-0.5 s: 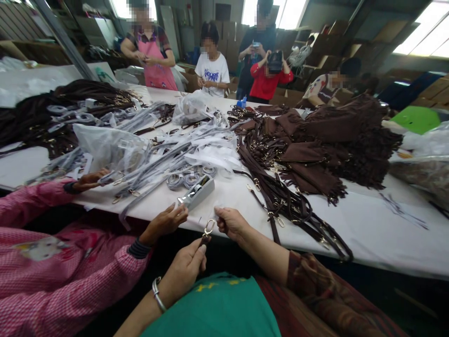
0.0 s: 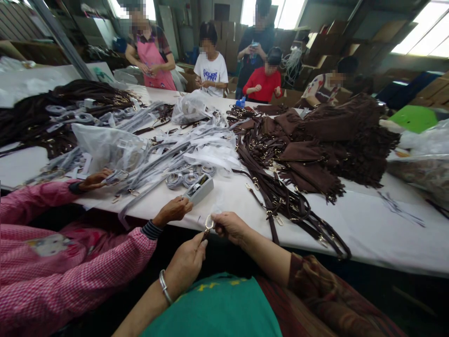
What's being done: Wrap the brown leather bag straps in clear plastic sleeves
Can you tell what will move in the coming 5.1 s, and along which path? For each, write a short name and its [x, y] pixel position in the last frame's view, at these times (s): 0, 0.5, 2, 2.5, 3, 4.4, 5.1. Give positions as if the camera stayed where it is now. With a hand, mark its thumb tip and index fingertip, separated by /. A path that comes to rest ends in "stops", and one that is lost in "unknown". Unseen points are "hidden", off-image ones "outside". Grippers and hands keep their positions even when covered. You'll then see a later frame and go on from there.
brown leather strap with gold clasps: [206, 235] [207, 231] [214, 237] [195, 242] [172, 249] [212, 238] [205, 240]
clear plastic sleeve: [213, 219] [211, 223] [217, 231] [180, 308] [191, 243] [216, 239] [208, 237]
left hand: [208, 241]/[210, 248] [212, 233]/[213, 243] [219, 250]/[219, 258] unknown
right hand: [211, 214]/[214, 224] [209, 227]/[215, 237] [214, 271]/[213, 277] [236, 284]/[226, 278] [240, 256]/[239, 246] [215, 224]/[219, 230] [208, 227]/[212, 234]

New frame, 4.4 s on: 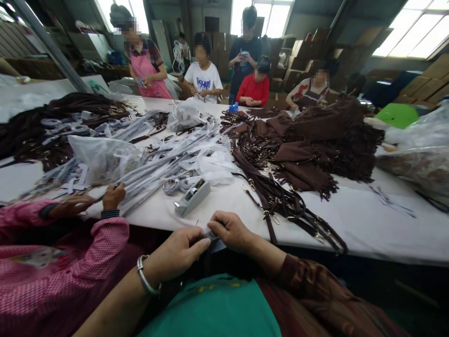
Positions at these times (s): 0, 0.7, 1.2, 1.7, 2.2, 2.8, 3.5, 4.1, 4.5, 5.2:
brown leather strap with gold clasps: [208, 238] [200, 241] [209, 255] [206, 244] [199, 243] [208, 258] [197, 249] [202, 246] [199, 251] [203, 260]
clear plastic sleeve: [211, 239] [203, 238] [210, 244] [206, 242] [230, 232] [216, 252] [209, 239] [207, 239] [210, 237] [209, 256]
left hand: [210, 240]/[204, 251] [206, 243]/[206, 249] [215, 260]/[215, 253] [214, 244]/[206, 228] [177, 274]/[179, 275] [209, 263]/[206, 280] [193, 251]/[198, 256] [203, 252]/[204, 262] [201, 257]/[200, 261] [205, 269]/[210, 259]
right hand: [210, 224]/[214, 231] [203, 228]/[208, 235] [215, 244]/[217, 248] [213, 243]/[215, 243] [236, 217]/[237, 221] [214, 246]/[215, 253] [215, 240]/[217, 244] [209, 240]/[211, 247] [210, 250]/[213, 255] [212, 255]/[213, 261]

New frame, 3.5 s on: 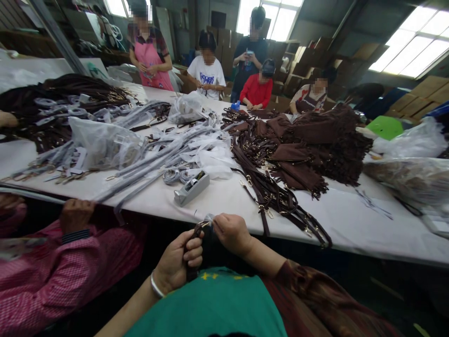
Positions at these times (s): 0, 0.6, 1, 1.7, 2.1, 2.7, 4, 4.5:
brown leather strap with gold clasps: [200, 229] [204, 228] [201, 232] [205, 240] [194, 223] [209, 174] [191, 201] [196, 233]
clear plastic sleeve: [210, 223] [208, 222] [211, 221] [210, 237] [222, 236] [219, 227] [217, 233] [212, 244]
left hand: [196, 230]/[201, 235] [205, 232]/[206, 242] [203, 237]/[201, 242] [206, 247]/[211, 240] [170, 232]/[176, 219] [197, 178]/[198, 163] [161, 205]/[132, 201] [180, 240]/[177, 247]
right hand: [215, 223]/[217, 228] [210, 223]/[212, 229] [211, 231]/[214, 237] [213, 236]/[213, 241] [226, 227]/[225, 230] [225, 200]/[229, 201] [211, 200]/[212, 203] [210, 229]/[210, 231]

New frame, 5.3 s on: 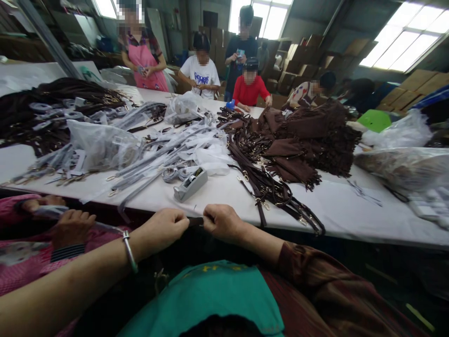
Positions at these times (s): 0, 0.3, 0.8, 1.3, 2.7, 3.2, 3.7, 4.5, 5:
brown leather strap with gold clasps: [196, 221] [201, 225] [197, 215] [201, 222] [224, 213] [225, 199] [158, 153] [158, 140] [158, 140]
clear plastic sleeve: [206, 227] [207, 235] [209, 228] [210, 230] [224, 213] [225, 199] [158, 153] [158, 140] [158, 140]
clear plastic sleeve: hidden hidden hidden hidden hidden hidden hidden [203, 122] [228, 184]
left hand: [190, 225]/[182, 235] [202, 224]/[198, 234] [187, 214]/[192, 216] [199, 222]/[194, 223] unknown
right hand: [206, 220]/[206, 222] [207, 222]/[206, 226] [210, 212]/[211, 215] [208, 214]/[208, 218] [292, 142]/[294, 148] [243, 132]/[241, 136] [191, 126]/[193, 131] [212, 116]/[213, 124] unknown

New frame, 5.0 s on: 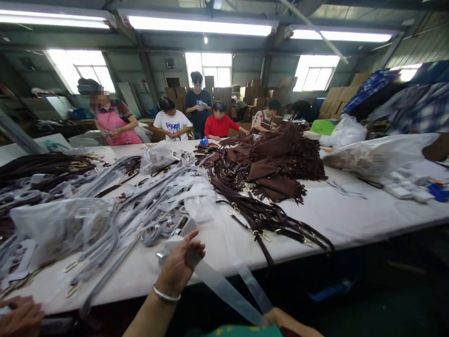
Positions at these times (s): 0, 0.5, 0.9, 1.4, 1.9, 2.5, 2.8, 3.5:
clear plastic sleeve: [217, 235] [283, 336] outside [185, 300] [202, 300] [220, 291] [221, 279] [270, 292]
left hand: [191, 237]/[195, 233] [262, 317]/[260, 291] outside [186, 296]/[185, 304] [195, 270]/[203, 274] [218, 281]/[219, 285] [220, 271]/[222, 271] [275, 299]/[276, 311]

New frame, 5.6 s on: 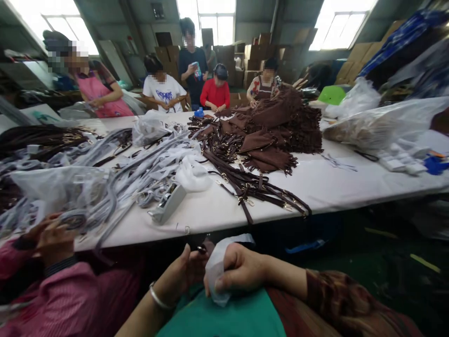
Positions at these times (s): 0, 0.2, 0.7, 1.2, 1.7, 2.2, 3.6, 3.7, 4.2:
clear plastic sleeve: [217, 263] [202, 278] [206, 246] [185, 233] [163, 221] [158, 222] [186, 226] stops
brown leather strap with gold clasps: [206, 249] [192, 250] [184, 235] [179, 246] [158, 248] [156, 246] [172, 249] [174, 248] [177, 250]
left hand: [191, 240]/[211, 251] [188, 233]/[199, 234] [181, 269]/[184, 272] [177, 268]/[183, 272] [160, 269]/[166, 273] [155, 260]/[164, 268] [160, 266]/[175, 255] [162, 267]/[175, 254] [166, 269]/[179, 254]
right hand: [220, 291]/[218, 298] [201, 314]/[211, 313] [202, 247]/[201, 250] [181, 225]/[179, 228] [159, 215]/[158, 221] [154, 218]/[154, 226] [182, 220]/[187, 226] stops

